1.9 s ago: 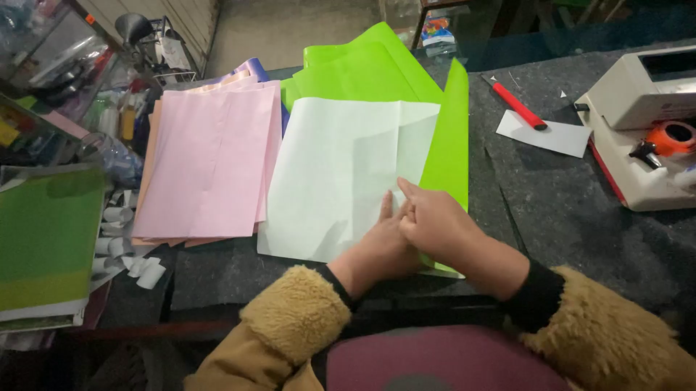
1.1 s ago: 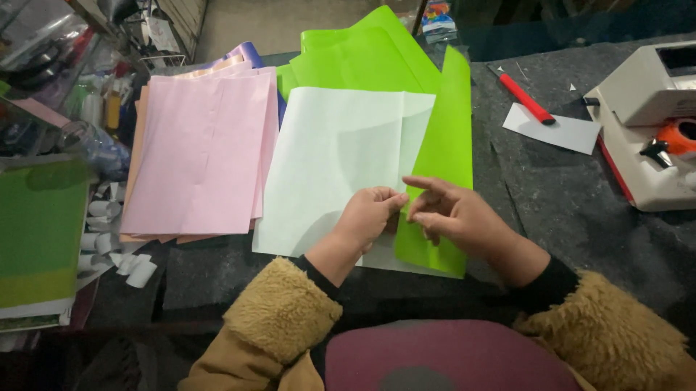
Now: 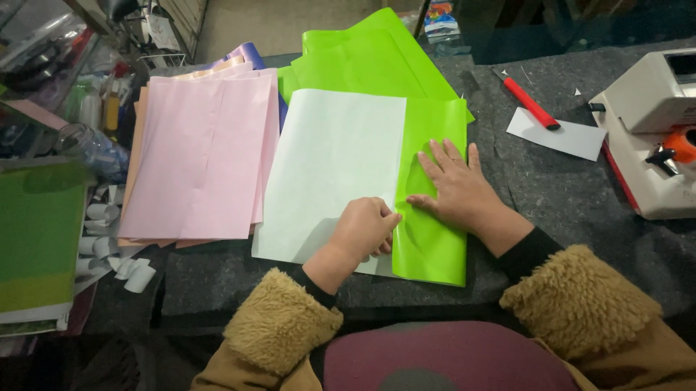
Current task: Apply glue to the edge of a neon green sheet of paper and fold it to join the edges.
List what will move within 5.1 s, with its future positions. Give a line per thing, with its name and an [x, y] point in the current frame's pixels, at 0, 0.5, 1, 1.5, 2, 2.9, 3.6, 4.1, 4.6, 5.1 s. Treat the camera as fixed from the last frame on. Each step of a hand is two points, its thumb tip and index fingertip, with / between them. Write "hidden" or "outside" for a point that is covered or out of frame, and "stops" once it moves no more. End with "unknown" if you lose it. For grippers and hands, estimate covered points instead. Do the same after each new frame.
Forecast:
neon green paper sheet with white back: [368, 182] [369, 182] [369, 183] [369, 182] [366, 182] [375, 186] [372, 188] [372, 184] [405, 182] [409, 180]
left hand: [398, 215]/[393, 225] [398, 216]/[393, 225] [401, 217]/[393, 225] [403, 221]/[393, 227] [400, 221]/[391, 226] [314, 230]/[296, 225] [273, 238]/[268, 246] [296, 229]/[291, 221] [378, 248]/[382, 238] [365, 249]/[371, 244]
right hand: [408, 199]/[424, 153] [407, 199]/[422, 151] [411, 199]/[424, 151] [416, 169]/[439, 126] [443, 267]/[446, 205] [402, 218]/[411, 162] [401, 219]/[406, 168] [399, 220]/[405, 168] [405, 224]/[407, 169] [429, 186]/[429, 147]

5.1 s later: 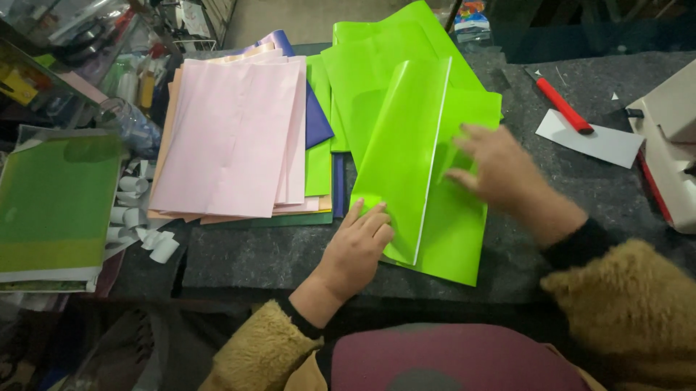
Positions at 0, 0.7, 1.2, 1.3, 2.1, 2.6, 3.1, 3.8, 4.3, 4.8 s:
neon green paper sheet with white back: [430, 174] [442, 202] [447, 204] [449, 204] [440, 208] [444, 208] [445, 210] [434, 207] [440, 204] [444, 205]
left hand: [381, 239]/[387, 235] [344, 211]/[348, 221] [345, 213]/[350, 223] [342, 215]/[351, 221] [342, 222]/[327, 206] [346, 220]/[343, 198] [347, 214]/[347, 200] [363, 241]/[351, 194] [366, 241]/[356, 195] [372, 243]/[363, 197]
right hand: [449, 183]/[452, 144] [556, 184]/[550, 176] [503, 125]/[526, 112] [507, 133]/[529, 121] [520, 149]/[523, 150] [525, 141]/[528, 142] [437, 273]/[428, 226] [532, 237]/[536, 208] outside unknown

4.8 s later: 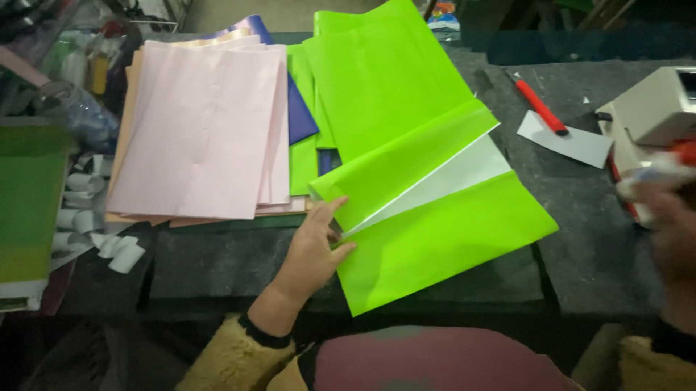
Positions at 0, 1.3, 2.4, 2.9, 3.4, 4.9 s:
neon green paper sheet with white back: [427, 206] [422, 194] stops
white glue bottle with orange nozzle: hidden [378, 216] [392, 208] [377, 219] [378, 216] [400, 200]

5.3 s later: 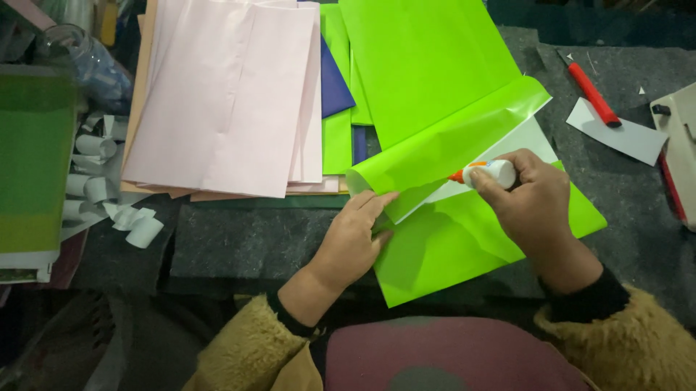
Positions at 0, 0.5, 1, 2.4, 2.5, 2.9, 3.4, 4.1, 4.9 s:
white glue bottle with orange nozzle: [486, 174] [522, 149] [557, 123] [592, 95] [581, 105] [525, 153] [457, 209] [693, 199] [684, 211]
right hand: [473, 174]/[488, 170] [507, 146]/[525, 152] [540, 120]/[558, 130] [581, 98]/[601, 105] [570, 104]/[589, 112] [513, 149]/[528, 159] [444, 208]/[459, 202] [668, 200]/[687, 177] [637, 212]/[678, 209]

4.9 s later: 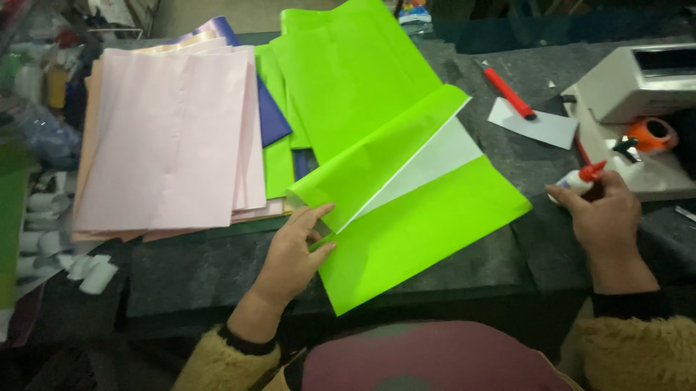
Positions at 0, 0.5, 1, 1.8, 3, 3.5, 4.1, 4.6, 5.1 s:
neon green paper sheet with white back: [406, 198] [404, 198] [404, 197] [407, 199] [396, 210] [402, 208] [412, 212] stops
white glue bottle with orange nozzle: [576, 181] [688, 152] [658, 165] stops
left hand: [334, 249]/[331, 206] [331, 247]/[328, 204] [333, 248]/[329, 205] [331, 246]/[323, 205] [312, 228]/[303, 213] [301, 225]/[301, 218] [301, 241]/[304, 220] [305, 251]/[308, 224] [308, 247]/[308, 224]
right hand: [554, 189]/[585, 181] [656, 160]/[683, 155] [573, 176]/[589, 177] [505, 187]/[507, 187] [490, 193]/[492, 198] [498, 198]/[505, 201] [502, 199]/[502, 202] stops

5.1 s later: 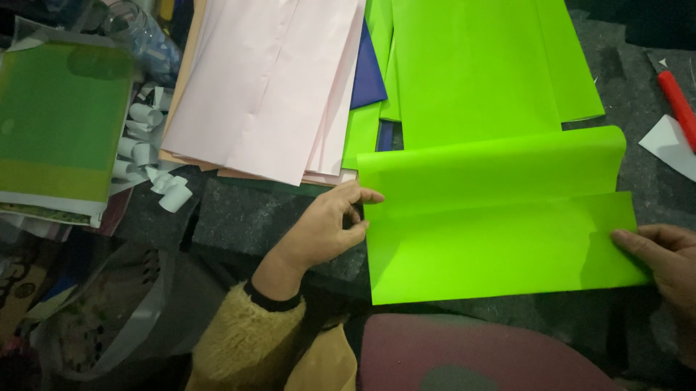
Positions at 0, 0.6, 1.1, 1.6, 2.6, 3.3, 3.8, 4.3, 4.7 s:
neon green paper sheet with white back: [498, 215] [490, 214] [484, 215] [480, 217] [489, 215] [477, 218] stops
left hand: [374, 223]/[380, 198] [369, 220]/[378, 199] [371, 221]/[377, 198] [369, 221]/[375, 200] [371, 219]/[374, 199] [366, 221]/[371, 199] [363, 221]/[367, 196] [362, 216]/[362, 192] [362, 213]/[361, 190]
right hand: [620, 234]/[620, 239] [617, 237]/[632, 240] [620, 229]/[625, 238] [611, 228]/[620, 240] [466, 295]/[470, 232] [517, 287]/[534, 211] [562, 262]/[592, 200] [557, 263]/[588, 205] [554, 262]/[584, 204]

